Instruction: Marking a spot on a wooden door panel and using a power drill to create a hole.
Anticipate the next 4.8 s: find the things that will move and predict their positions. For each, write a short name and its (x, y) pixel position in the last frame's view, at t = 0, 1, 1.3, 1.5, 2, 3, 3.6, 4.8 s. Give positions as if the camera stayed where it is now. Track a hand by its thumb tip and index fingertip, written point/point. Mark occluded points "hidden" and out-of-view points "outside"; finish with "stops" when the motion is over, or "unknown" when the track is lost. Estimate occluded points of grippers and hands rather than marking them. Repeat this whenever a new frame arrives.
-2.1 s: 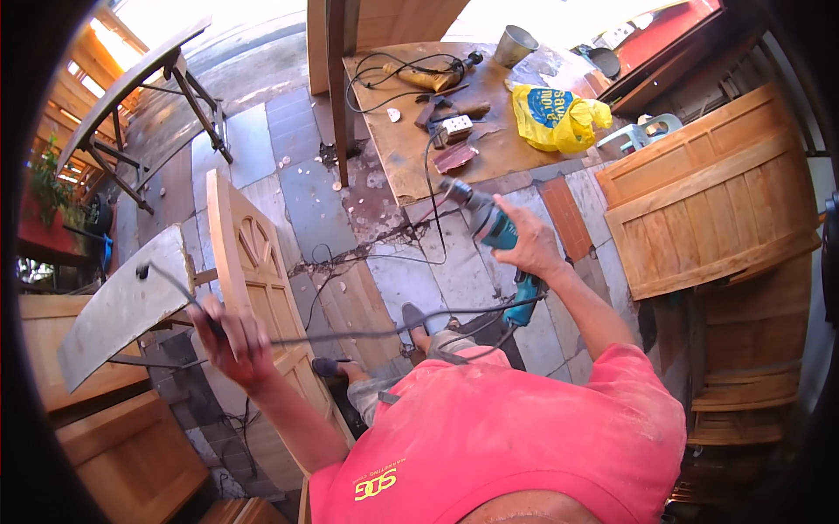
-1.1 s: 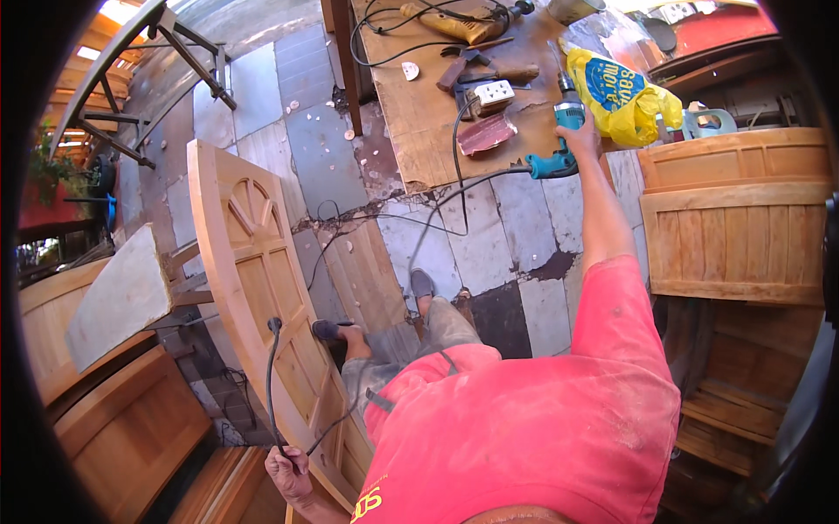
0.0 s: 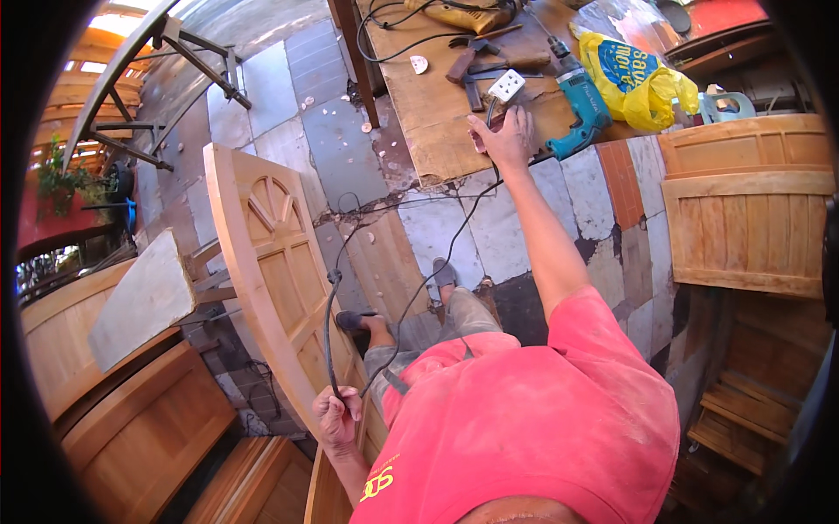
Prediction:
reddish sandpaper piece: (482, 136) (461, 134) (464, 136) (462, 136) (518, 107) (510, 47) stops
left hand: (330, 402)/(350, 391) (325, 400)/(347, 388) (329, 401)/(349, 390) (330, 400)/(349, 390) (329, 401)/(348, 391) (438, 298)/(444, 289) (441, 324)/(434, 322) (474, 326)/(473, 310)
right hand: (472, 122)/(512, 106) (481, 134)/(495, 114) (480, 138)/(496, 114) (487, 135)/(496, 122) (538, 101)/(538, 88) (431, 252)/(435, 221) (532, 81)/(530, 82) (481, 76)/(485, 75)

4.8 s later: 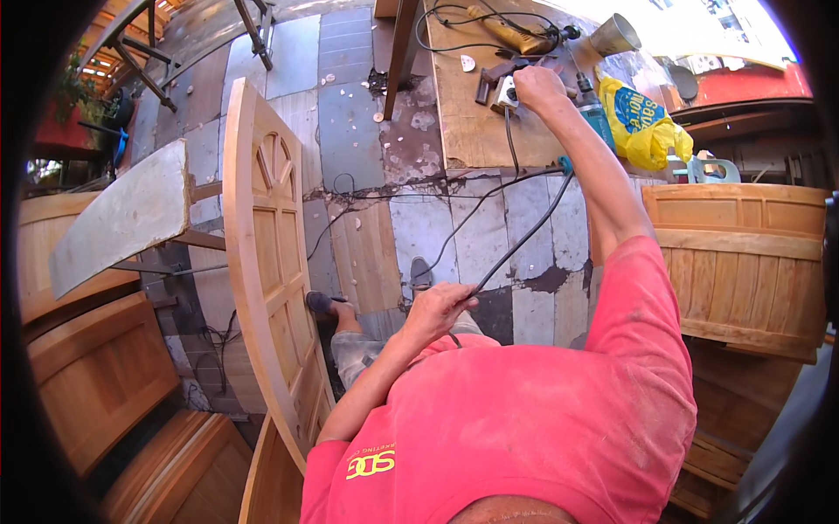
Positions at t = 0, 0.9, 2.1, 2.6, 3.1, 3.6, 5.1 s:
teal power drill: (595, 121) (588, 124) (607, 222) (560, 197) (389, 260) (383, 279) (374, 306)
white extension outlet box: (506, 93) (506, 93) (506, 93) (506, 93) (506, 93) (506, 93) (523, 84)
left hand: (474, 304)/(475, 289) (392, 242)/(398, 240) (412, 233)/(410, 232) (411, 238)/(396, 223) (352, 281)/(383, 227) (323, 277)/(342, 244) (314, 310)/(333, 277)
right hand: (521, 88)/(523, 88) (574, 134)/(607, 112) (597, 227)/(626, 207) (535, 232)/(594, 159) (402, 273)/(375, 227) (507, 176)/(516, 164) (558, 102)/(562, 103)

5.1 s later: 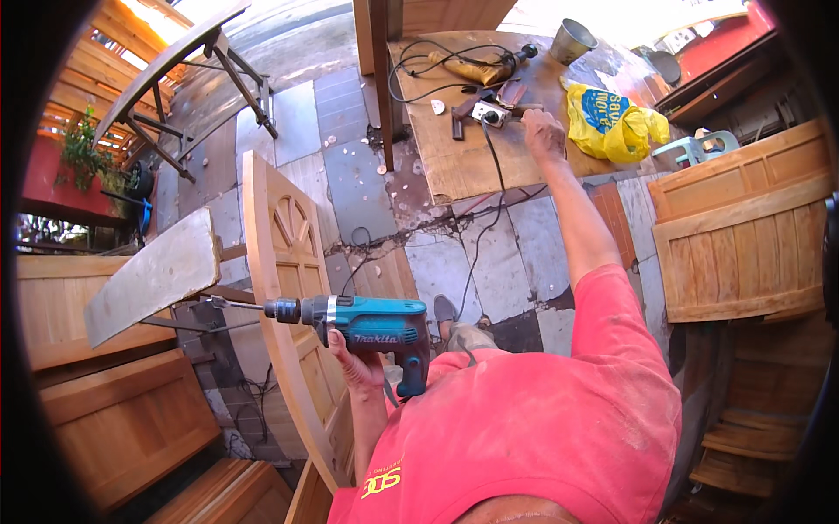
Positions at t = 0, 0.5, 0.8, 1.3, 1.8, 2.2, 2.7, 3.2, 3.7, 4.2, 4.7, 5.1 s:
teal power drill: (371, 324) (374, 330) (373, 336) (384, 343) (400, 338) (395, 339) (379, 321) (350, 329) (353, 298) (380, 296) (376, 303) (302, 323)
white extension outlet box: (489, 114) (504, 151) (510, 119) (523, 31) (457, 85) stops
left hand: (327, 335)/(344, 309) (329, 341)/(347, 317) (329, 350)/(346, 324) (340, 357)/(355, 326) (365, 355)/(374, 326) (359, 355)/(369, 328) (347, 345)/(359, 313) (328, 360)/(315, 351) (306, 404)/(291, 413) (295, 404)/(285, 414) unknown
right hand: (524, 122)/(528, 121) (516, 167)/(520, 165) (527, 140)/(533, 140) (544, 42)/(550, 41) (479, 85)/(484, 85) (483, 93)/(488, 80) (430, 321)/(401, 277) (388, 326)/(356, 333) (389, 295)/(355, 297) (417, 292)/(381, 293) (410, 300)/(374, 293) (333, 323)/(307, 315)

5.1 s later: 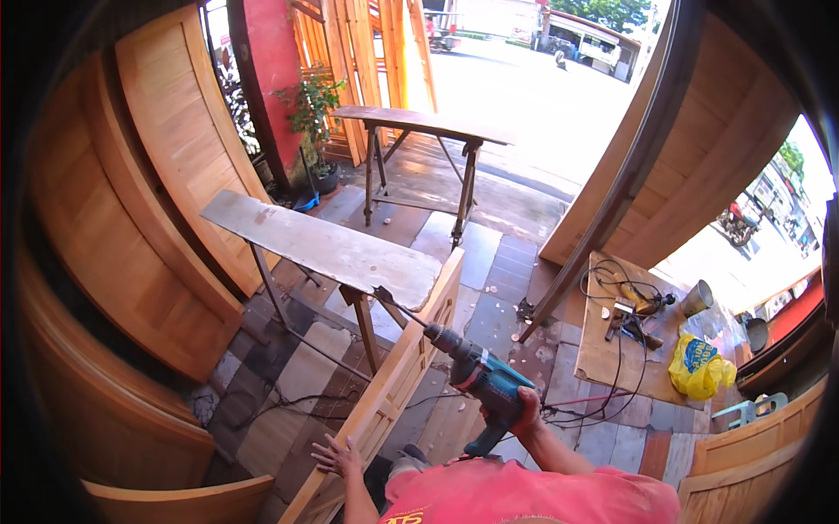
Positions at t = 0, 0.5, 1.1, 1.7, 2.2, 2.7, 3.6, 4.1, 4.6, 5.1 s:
teal power drill: (490, 380) (459, 371) (494, 355) (507, 365) (510, 369) (511, 371) (513, 374) (511, 377) stops
left hand: (348, 439)/(324, 436) (347, 442)/(329, 434) (356, 432)/(341, 425) (363, 425)/(349, 420) (367, 424)/(353, 419) (369, 422)/(355, 417) (370, 423)/(356, 419) (368, 424)/(353, 420) (363, 428)/(349, 425) (358, 431)/(343, 428)
right hand: (524, 390)/(490, 379) (493, 384)/(458, 374) (526, 375)/(491, 356) (538, 379)/(500, 367) (541, 383)/(504, 369) (542, 385)/(505, 372) (543, 390)/(506, 375) (541, 393)/(504, 378) stops

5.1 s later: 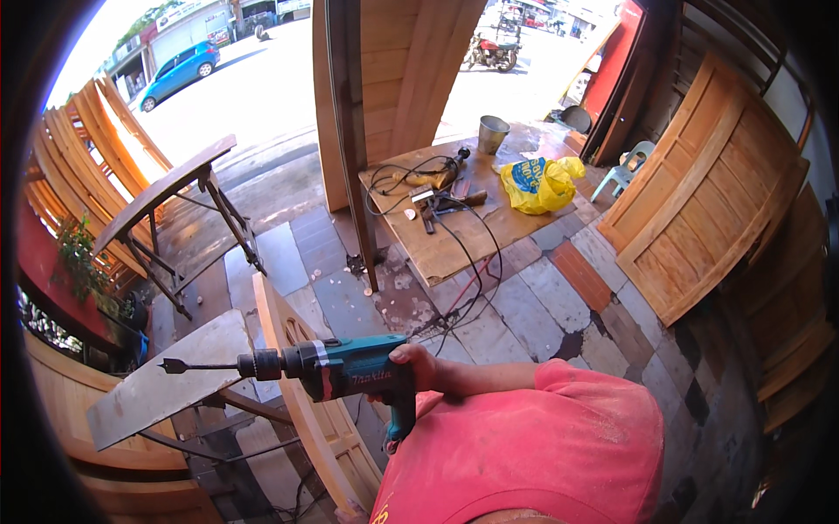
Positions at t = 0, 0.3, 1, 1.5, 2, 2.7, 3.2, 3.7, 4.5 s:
right hand: (395, 355)/(356, 369) (395, 356)/(356, 369) (397, 357)/(359, 374) (398, 359)/(361, 378) stops

